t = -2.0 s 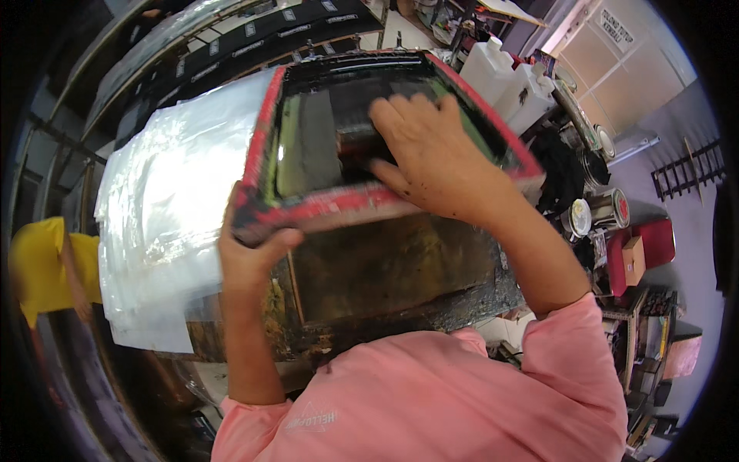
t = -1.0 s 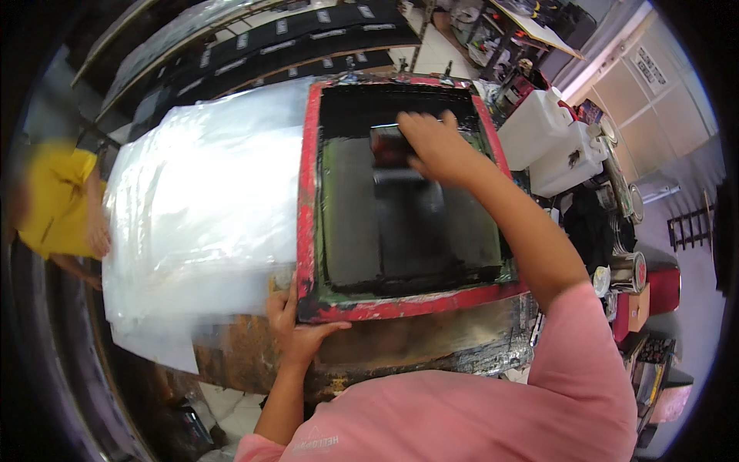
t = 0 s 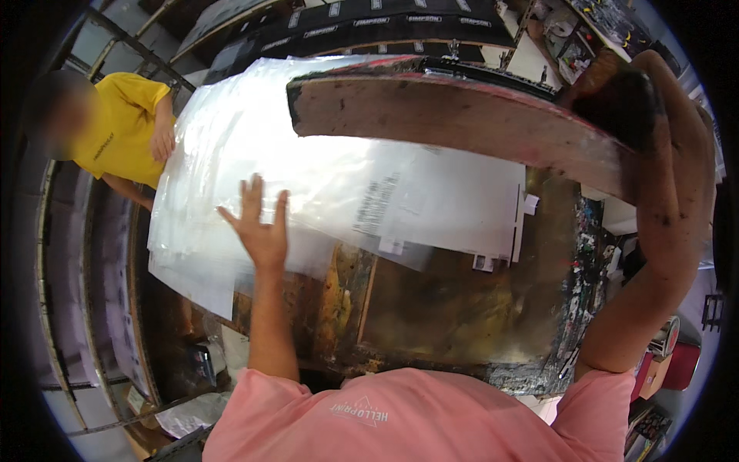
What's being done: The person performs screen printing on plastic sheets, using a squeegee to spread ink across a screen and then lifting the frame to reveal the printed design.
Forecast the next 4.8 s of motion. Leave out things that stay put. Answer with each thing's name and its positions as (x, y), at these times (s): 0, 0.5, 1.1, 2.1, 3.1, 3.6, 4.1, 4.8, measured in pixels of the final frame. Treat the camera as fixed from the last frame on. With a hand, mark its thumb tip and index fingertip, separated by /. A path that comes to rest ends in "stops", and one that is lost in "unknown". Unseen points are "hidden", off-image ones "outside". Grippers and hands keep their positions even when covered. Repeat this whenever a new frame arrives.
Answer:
red wooden screen printing frame: (473, 104) (532, 133) (569, 160) (512, 196) (491, 198) (526, 169) (473, 112) (525, 147)
ink-stained wooden squeegee: (612, 98) (608, 108) (609, 111) (523, 218) (489, 258) (565, 138) (594, 96) (581, 129)
clear plastic sheet: (329, 202) (248, 188) (248, 188) hidden hidden hidden hidden hidden
clear plastic sheet: hidden (326, 194) (448, 209) hidden hidden (443, 246) (323, 207) (148, 208)
left hand: (284, 194)/(259, 176) (327, 178)/(319, 176) (455, 269)/(434, 206) (405, 284)/(360, 208) (396, 296)/(371, 246) (417, 248)/(367, 200) (281, 185)/(258, 166) (332, 176)/(324, 173)
right hand: (647, 120)/(629, 59) (609, 109)/(620, 76) (599, 113)/(627, 124) (529, 228)/(534, 185) (490, 260)/(490, 248) (564, 150)/(595, 127) (624, 108)/(623, 56) (572, 114)/(600, 79)

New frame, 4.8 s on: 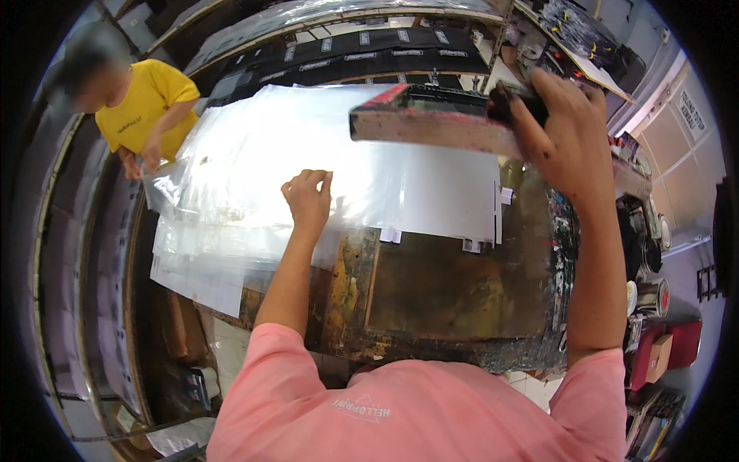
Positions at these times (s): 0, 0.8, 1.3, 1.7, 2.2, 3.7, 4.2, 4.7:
red wooden screen printing frame: (485, 125) (485, 99) (497, 155) (475, 196) (469, 198) (485, 114) (500, 117) (508, 120)
ink-stained wooden squeegee: (520, 106) (515, 121) (512, 130) (479, 241) (477, 136) (536, 89) (533, 86) (524, 79)
clear plastic sheet: (318, 179) (459, 170) (196, 150) stops
clear plastic sheet: hidden hidden hidden hidden hidden hidden (331, 170) (403, 185)
left hand: (337, 183)/(330, 181) (471, 288)/(459, 228) (417, 225)/(383, 186) (399, 284)/(373, 237) (397, 299)/(369, 250) (339, 197)/(328, 186) (387, 180)/(381, 181) (473, 272)/(467, 221)
right hand: (510, 96)/(529, 73) (505, 79)/(533, 81) (496, 138)/(517, 109) (486, 244)/(482, 231) (479, 136)/(474, 126) (527, 76)/(546, 68) (519, 83)/(543, 76) (516, 65)/(543, 82)

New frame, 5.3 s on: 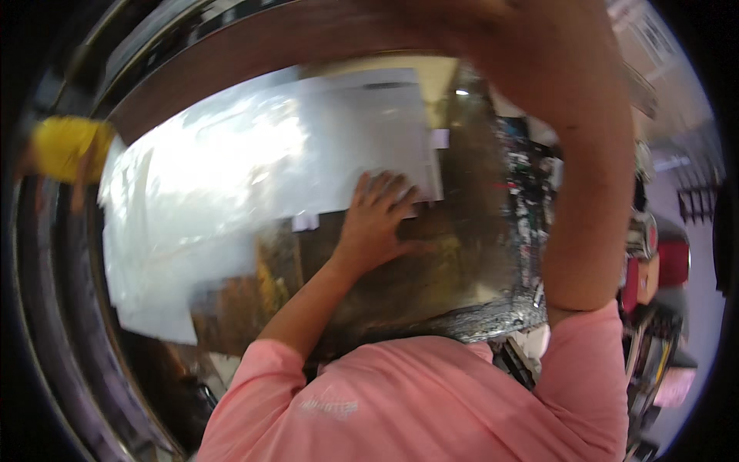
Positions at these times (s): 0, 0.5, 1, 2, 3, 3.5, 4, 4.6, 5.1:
red wooden screen printing frame: (312, 40) (331, 55) (356, 73) (380, 76) (390, 153) (400, 143) (317, 77) (354, 77) (470, 67)
ink-stained wooden squeegee: outside outside (417, 14) (378, 17) (397, 147) (407, 214) (392, 11) (401, 10) hidden
clear plastic sheet: (323, 150) (307, 156) (321, 158) (321, 158) hidden hidden (318, 174) (180, 191) hidden
left hand: (424, 245)/(409, 191) (263, 185)/(253, 184) (162, 203)/(165, 207) (324, 203)/(279, 164) (334, 280)/(289, 235) (326, 263)/(276, 219) (326, 193)/(272, 164) (196, 199)/(180, 191) (279, 183)/(273, 185)
right hand: outside outside (387, 10)/outside (373, 38)/outside (398, 139)/(391, 132) (380, 228)/(401, 202) (427, 15)/outside outside (327, 33)/(393, 12)

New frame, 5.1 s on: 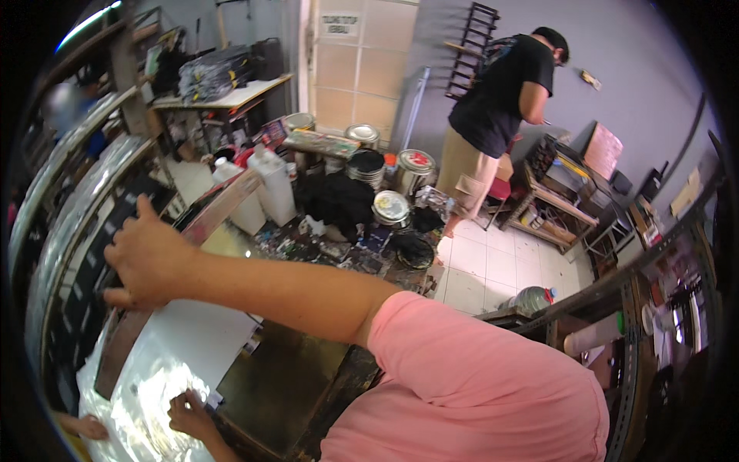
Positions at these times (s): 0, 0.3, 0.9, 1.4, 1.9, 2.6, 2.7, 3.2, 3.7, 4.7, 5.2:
red wooden screen printing frame: (173, 254) (165, 241) (179, 240) (172, 244) (169, 253) (135, 287) (132, 296) (115, 297) (128, 296) (132, 317) (141, 302)
ink-stained wooden squeegee: hidden hidden hidden hidden hidden (110, 260) (110, 268) (105, 262) (117, 255) (124, 279) (116, 273)
clear plastic sheet: (156, 398) (152, 376) (177, 358) (178, 349) (181, 349) (177, 353) (181, 354) (183, 353) (181, 358) (154, 434) (185, 360)
left hand: (187, 392)/(187, 396) (141, 368)/(144, 377) (239, 364)/(208, 356) (250, 365)/(212, 357) (254, 359)/(215, 348) (274, 357)/(227, 344) (283, 357)/(236, 342) (174, 381)/(157, 388) (178, 389)/(166, 388) (149, 423)/(153, 426) (269, 345)/(228, 329)
right hand: (116, 298)/(131, 261) (105, 287)/(123, 254) (108, 293)/(126, 258) (107, 291)/(121, 254) (110, 300)/(124, 260) (95, 277)/(113, 240) (99, 281)/(119, 244) (97, 272)/(118, 242) (108, 264)/(119, 233) (113, 283)/(117, 251) (104, 284)/(127, 253)

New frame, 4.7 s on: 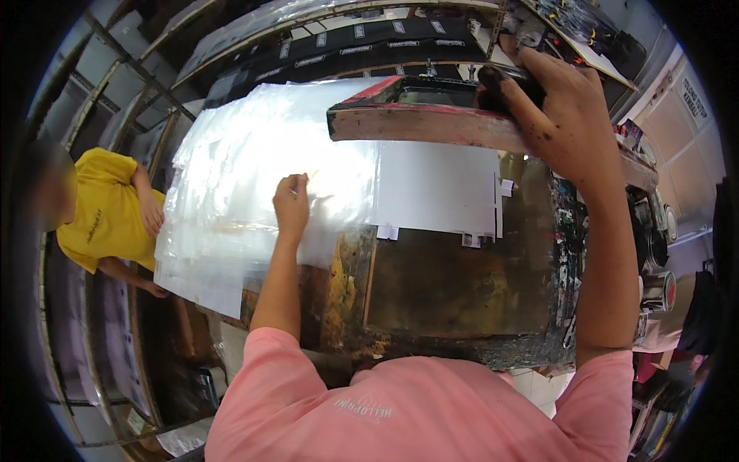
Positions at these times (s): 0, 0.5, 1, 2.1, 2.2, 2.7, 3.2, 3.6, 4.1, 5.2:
red wooden screen printing frame: (473, 118) (509, 125) (510, 118) (484, 189) (466, 186) (474, 187) (473, 193) (471, 192) (474, 185) (448, 101)
ink-stained wooden squeegee: (510, 90) (517, 78) (508, 66) (483, 211) (466, 220) (490, 230) (486, 233) (479, 212) (483, 133) (546, 73)
clear plastic sheet: (294, 185) (410, 181) (415, 187) hidden hidden hidden hidden hidden hidden (303, 192)
left hand: (304, 175)/(303, 180) (482, 258)/(470, 207) (487, 278)/(480, 225) (394, 254)/(370, 216) (385, 260)/(353, 222) (404, 281)/(372, 232) (405, 290)/(374, 238) (401, 291)/(372, 241) (401, 294)/(370, 244) (264, 191)/(246, 178)
right hand: (504, 79)/(523, 65) (502, 68)/(536, 81) (492, 50)/(533, 81) (481, 219)/(481, 202) (464, 223)/(464, 210) (498, 236)/(492, 210) (492, 248)/(489, 217) (486, 218)/(481, 207) (487, 145)/(479, 115) (562, 61)/(557, 40)

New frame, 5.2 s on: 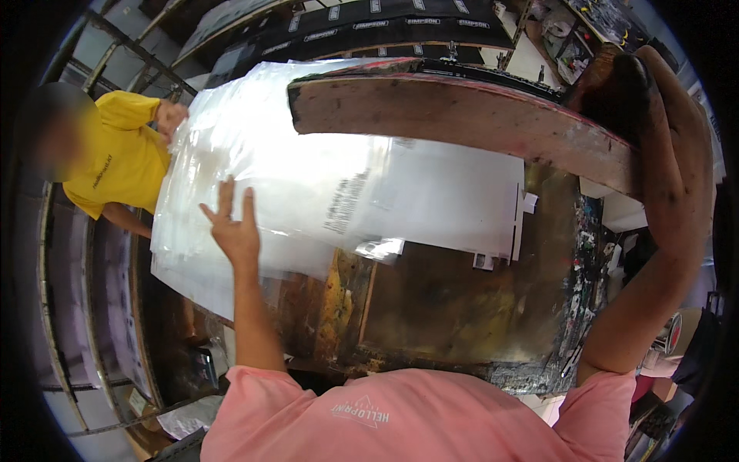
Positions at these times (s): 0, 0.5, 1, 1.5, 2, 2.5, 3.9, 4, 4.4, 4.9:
red wooden screen printing frame: (473, 106) (510, 118) (531, 150) (578, 144) (517, 175) (484, 201) (482, 96) (470, 106) (510, 131) (537, 145)
ink-stained wooden squeegee: (610, 92) (605, 104) (598, 127) (575, 149) (556, 166) (493, 117) (595, 72) (590, 86) (580, 111) (583, 115)
clear plastic sheet: (294, 191) (244, 174) (244, 174) (244, 174) hidden hidden hidden hidden hidden hidden
clear plastic sheet: hidden (312, 182) (313, 178) (427, 185) (446, 232) hidden (384, 187) (332, 187) (263, 172) (263, 172)
left hand: (250, 192)/(231, 177) (318, 209)/(308, 206) (396, 257)/(368, 204) (497, 296)/(489, 236) (409, 246)/(366, 180) (398, 305)/(369, 250) (360, 178)/(328, 154) (307, 181)/(282, 162) (343, 210)/(332, 192) (419, 246)/(391, 199)
right hand: (639, 87)/(626, 51) (615, 94)/(625, 80) (603, 115)/(614, 85) (606, 103)/(627, 129) (555, 173)/(572, 128) (498, 119)/(493, 103) (643, 112)/(618, 62) (634, 122)/(613, 66) (590, 115)/(603, 75) (576, 112)/(600, 74)

